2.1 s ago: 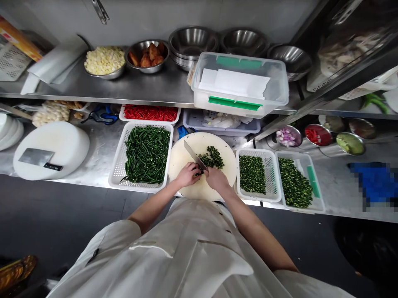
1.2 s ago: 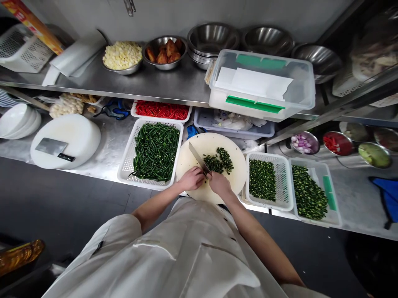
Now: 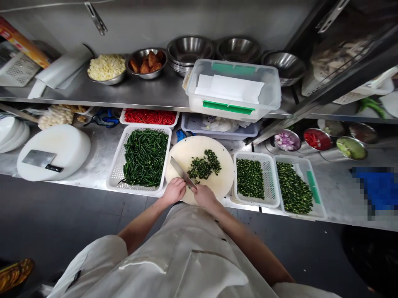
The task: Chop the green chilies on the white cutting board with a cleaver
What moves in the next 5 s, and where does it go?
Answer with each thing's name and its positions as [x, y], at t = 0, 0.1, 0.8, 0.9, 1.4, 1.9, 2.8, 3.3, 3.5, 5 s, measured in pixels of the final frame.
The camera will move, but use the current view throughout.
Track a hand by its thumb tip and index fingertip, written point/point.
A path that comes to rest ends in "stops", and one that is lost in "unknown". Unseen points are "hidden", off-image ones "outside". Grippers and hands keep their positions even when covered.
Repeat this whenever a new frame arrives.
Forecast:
black-handled steel cleaver: [183, 175] [183, 173] [214, 163] [213, 163] [225, 178] [203, 171] [270, 174] [225, 169] [208, 168] [207, 170]
small white plastic basket: [256, 179] [256, 179] [256, 179] [256, 179] [256, 179] [256, 179] [256, 179] [256, 179] [256, 179] [270, 175]
pile of chopped green chilies: [205, 166] [205, 166] [209, 162] [209, 162] [215, 175] [211, 163] [292, 179] hidden hidden hidden
left hand: [185, 187]/[187, 187] [184, 188]/[187, 187] [214, 170]/[208, 149] [215, 169]/[209, 148] [218, 185]/[220, 168] [209, 163]/[208, 156] [279, 174]/[278, 170] [195, 152]/[196, 152] [185, 156]/[183, 153] [188, 159]/[187, 157]
right hand: [193, 187]/[194, 190] [193, 188]/[194, 191] [222, 180]/[223, 181] [219, 181]/[220, 182] [225, 189]/[230, 195] [204, 183]/[204, 188] [275, 196]/[268, 198] [236, 191]/[235, 183] [224, 192]/[220, 186] [272, 204]/[276, 206]

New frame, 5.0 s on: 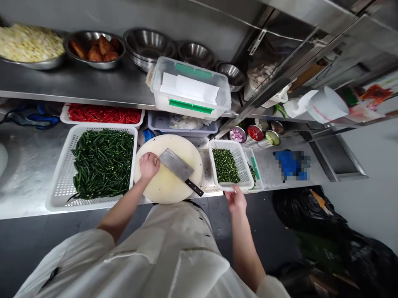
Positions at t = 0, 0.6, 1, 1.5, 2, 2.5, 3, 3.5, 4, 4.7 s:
small white plastic basket: [229, 165] [273, 174] [292, 180] [292, 174] [297, 167] [217, 165] [212, 161] [212, 161] [215, 164] [219, 170]
clear tub of chopped green chilies: [254, 170] [254, 170] [254, 170] [254, 170] [254, 170] [254, 170] [248, 171] [256, 174] [275, 169] [275, 169]
clear tub with white paper liner: [190, 89] [190, 89] [190, 89] [190, 89] [190, 89] [190, 89] [186, 88] [189, 88] [232, 166] [248, 171]
left hand: [158, 159]/[157, 157] [159, 158]/[157, 157] [160, 157]/[156, 156] [159, 157]/[156, 156] [160, 157]/[156, 156] [167, 123]/[169, 127] [175, 93]/[172, 108] [177, 105]/[176, 107] [223, 166]/[218, 162] [221, 194]/[219, 189]
right hand: [232, 187]/[235, 189] [289, 197]/[289, 200] [305, 193]/[307, 196] [299, 191]/[304, 199] [296, 194]/[295, 196] [223, 183]/[221, 188] [241, 187]/[240, 190] [256, 188]/[257, 191] [258, 191]/[245, 183] [258, 196]/[258, 199]

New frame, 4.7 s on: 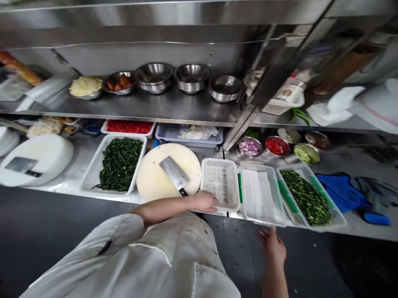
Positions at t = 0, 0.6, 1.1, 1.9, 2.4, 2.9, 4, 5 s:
black-handled steel cleaver: [175, 175] [173, 175] [168, 179] [160, 187] [169, 189] [176, 182] [322, 231] hidden
left hand: [216, 211]/[216, 206] [138, 167]/[141, 168] [154, 151]/[156, 148] [136, 181]/[141, 175] [159, 183]/[153, 169] [174, 168]/[173, 159] [208, 183]/[208, 182] [232, 193]/[235, 192]
right hand: [270, 226]/[270, 232] [182, 198]/[180, 187] unknown

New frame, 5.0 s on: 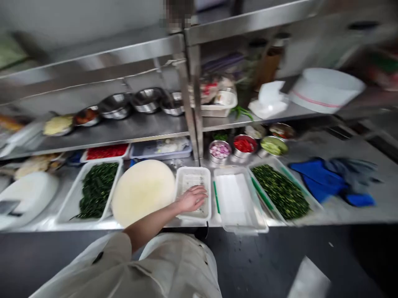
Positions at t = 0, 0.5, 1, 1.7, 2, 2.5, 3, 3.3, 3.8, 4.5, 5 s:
black-handled steel cleaver: hidden hidden [166, 218] [157, 207] [160, 207] [169, 204] [163, 198] [161, 195] [162, 194] [159, 191] [155, 190]
blue and black glove: hidden hidden [124, 163] [123, 172] [126, 173] [126, 167] [131, 171] [130, 170] stops
left hand: [203, 200]/[207, 198] [138, 164]/[138, 166] [130, 163]/[131, 163] [143, 175]/[143, 167] [134, 183]/[142, 183] [128, 166]/[130, 162] [137, 172]/[138, 166] [136, 164]/[140, 164] [113, 181]/[112, 168] [119, 191]/[116, 181] [103, 197]/[103, 189]

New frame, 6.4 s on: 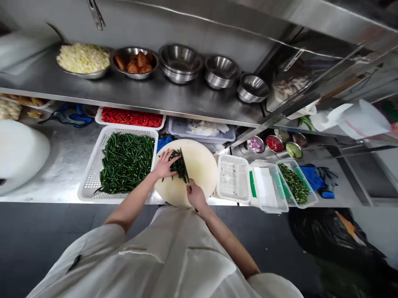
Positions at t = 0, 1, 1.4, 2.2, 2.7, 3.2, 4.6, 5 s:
black-handled steel cleaver: [185, 168] [211, 180] [209, 177] [212, 177] [209, 180] [204, 174] [210, 186] [210, 183]
left hand: [177, 172]/[180, 157] [203, 180]/[205, 179] [203, 179]/[205, 179] [197, 172]/[199, 171] [202, 179]/[204, 179] [189, 164]/[187, 161] [190, 171]/[192, 171] [202, 183]/[204, 183]
right hand: [190, 186]/[190, 180] [221, 197]/[217, 198] [218, 194]/[216, 194] [219, 193]/[217, 196] [217, 194]/[216, 194] [212, 188]/[210, 191] [218, 200]/[217, 205] [219, 198]/[217, 201]

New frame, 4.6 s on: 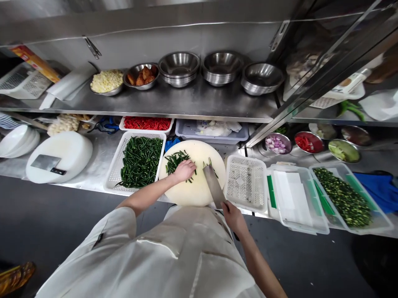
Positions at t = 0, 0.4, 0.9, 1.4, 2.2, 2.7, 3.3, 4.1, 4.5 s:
black-handled steel cleaver: [215, 187] [215, 185] [206, 172] [214, 183] [213, 187] [209, 176] [211, 181] [207, 182] [212, 178]
left hand: [194, 171]/[197, 171] [207, 183]/[209, 184] [193, 184]/[195, 181] [207, 188]/[211, 188] [197, 181]/[198, 181] [206, 187]/[209, 187] [198, 185]/[201, 184] [191, 173]/[193, 172] [190, 168]/[191, 165]
right hand: [222, 203]/[221, 208] [223, 201]/[222, 205] [214, 187]/[212, 190] [223, 201]/[223, 205] [220, 202]/[221, 208] [217, 190]/[216, 193] [220, 198]/[219, 203] [215, 194]/[214, 200] [221, 195]/[220, 198]

